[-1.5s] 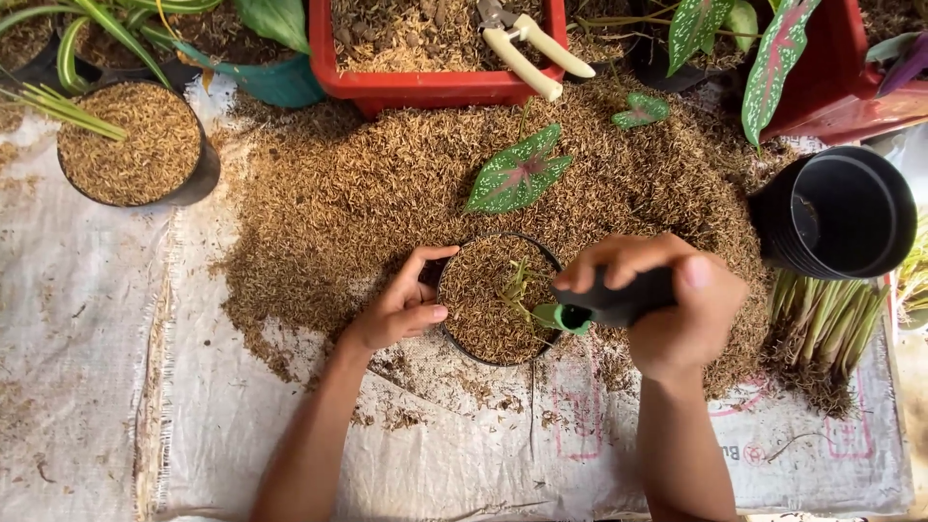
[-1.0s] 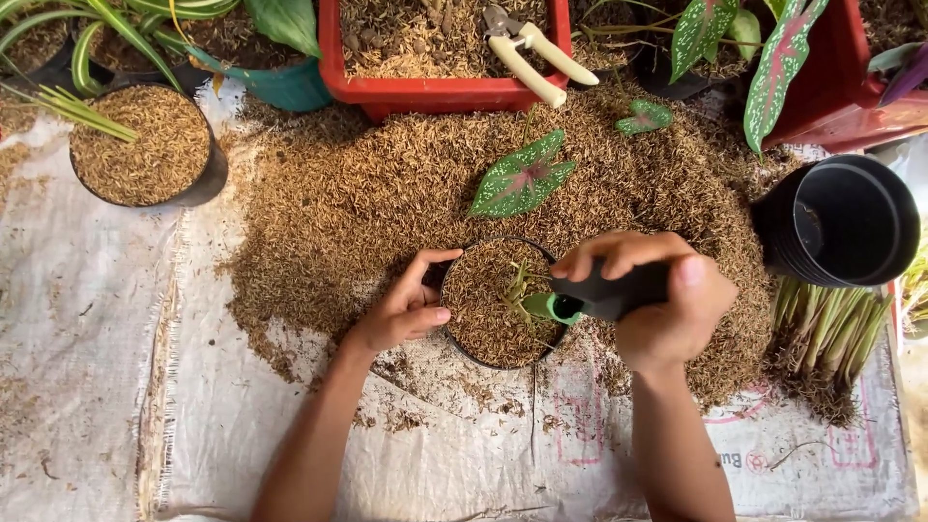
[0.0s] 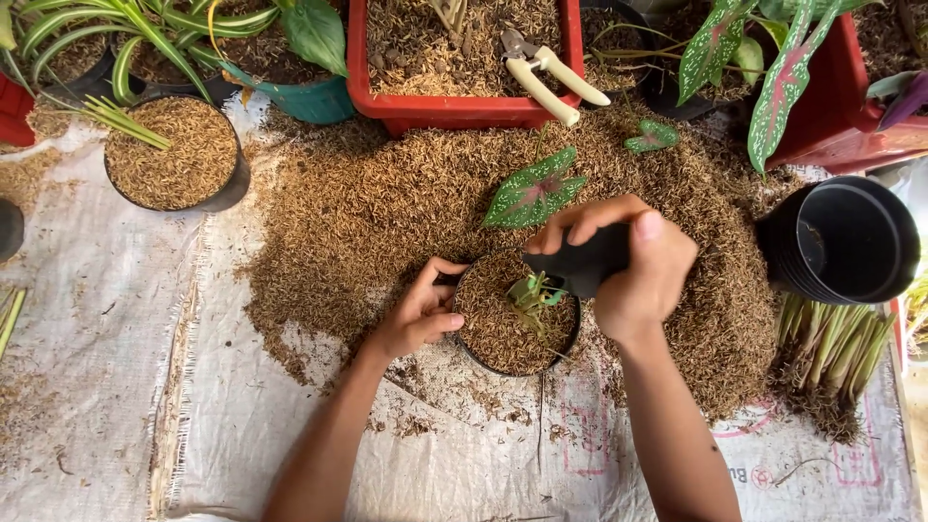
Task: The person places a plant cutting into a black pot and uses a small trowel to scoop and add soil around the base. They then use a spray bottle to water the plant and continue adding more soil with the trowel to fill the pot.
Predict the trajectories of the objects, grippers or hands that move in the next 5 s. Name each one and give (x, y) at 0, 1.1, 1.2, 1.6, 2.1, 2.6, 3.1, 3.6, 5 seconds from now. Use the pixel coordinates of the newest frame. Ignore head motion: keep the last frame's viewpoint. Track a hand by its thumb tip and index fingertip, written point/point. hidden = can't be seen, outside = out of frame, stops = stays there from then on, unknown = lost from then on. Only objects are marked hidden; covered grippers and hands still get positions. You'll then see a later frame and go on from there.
green trowel with black handle: (577, 267) (616, 298) (632, 303) (605, 298) (618, 321) (648, 310) (625, 292) (620, 304) (618, 309)
right hand: (644, 218)/(570, 235) (695, 267)/(618, 275) (737, 288)/(652, 287) (677, 257)/(607, 268) (692, 285)/(622, 303) (768, 276)/(684, 297) (702, 263)/(636, 280) (704, 273)/(629, 292) (722, 304)/(642, 310)

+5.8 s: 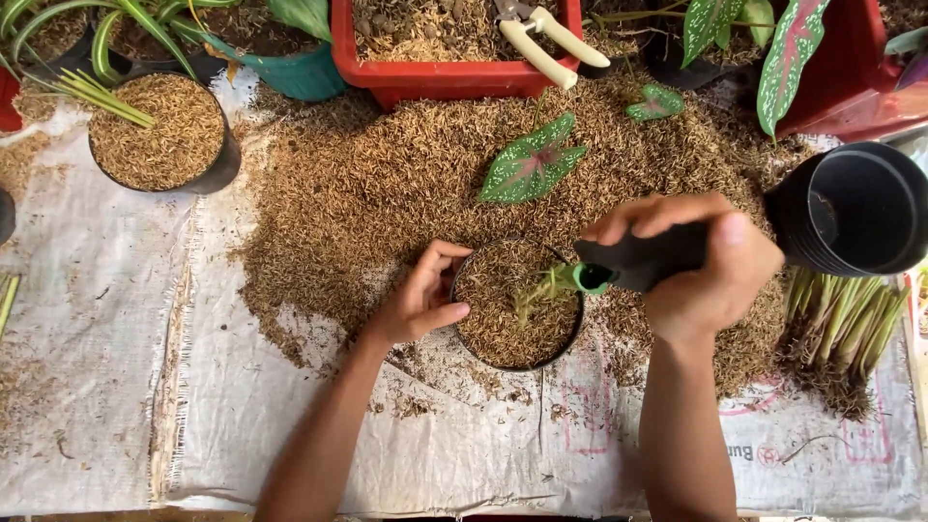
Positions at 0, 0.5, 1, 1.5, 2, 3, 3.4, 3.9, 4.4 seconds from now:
green trowel with black handle: (629, 261) (621, 263) (624, 262) (606, 276) (612, 274) (622, 267) (633, 273) (611, 264) (619, 276)
left hand: (468, 312)/(473, 262) (474, 294)/(488, 254) (471, 302)/(484, 258) (469, 309)/(479, 268) (472, 326)/(473, 265) (476, 329)/(484, 261) (477, 340)/(484, 258) (481, 343)/(483, 255) (477, 328)/(481, 253)
right hand: (714, 223)/(644, 225) (713, 224)/(641, 227) (711, 209)/(633, 219) (681, 238)/(614, 256) (734, 247)/(649, 253) (706, 223)/(638, 225) (742, 244)/(666, 245) (673, 227)/(606, 228) (695, 229)/(625, 243)

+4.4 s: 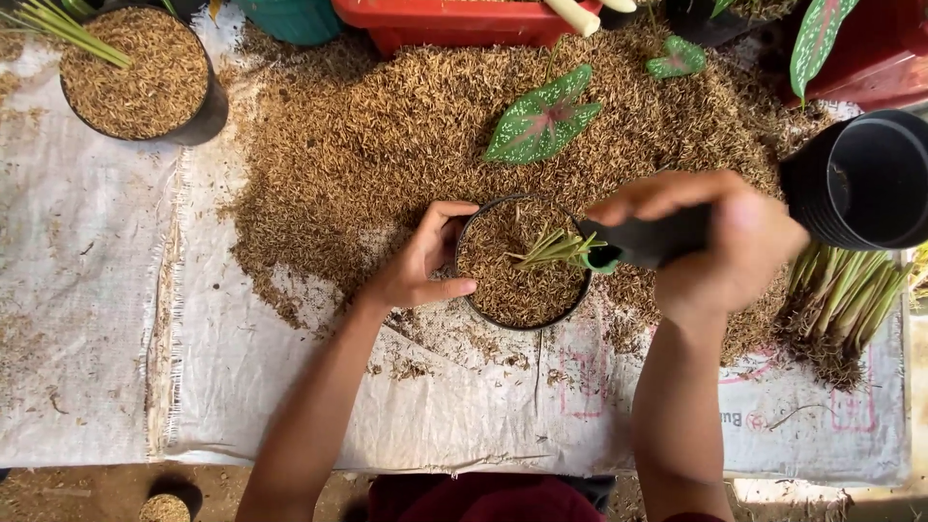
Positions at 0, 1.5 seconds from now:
green trowel with black handle: (635, 242) (628, 214)
left hand: (475, 293)/(481, 213) (475, 267)/(489, 200)
right hand: (728, 191)/(643, 205) (747, 182)/(646, 180)

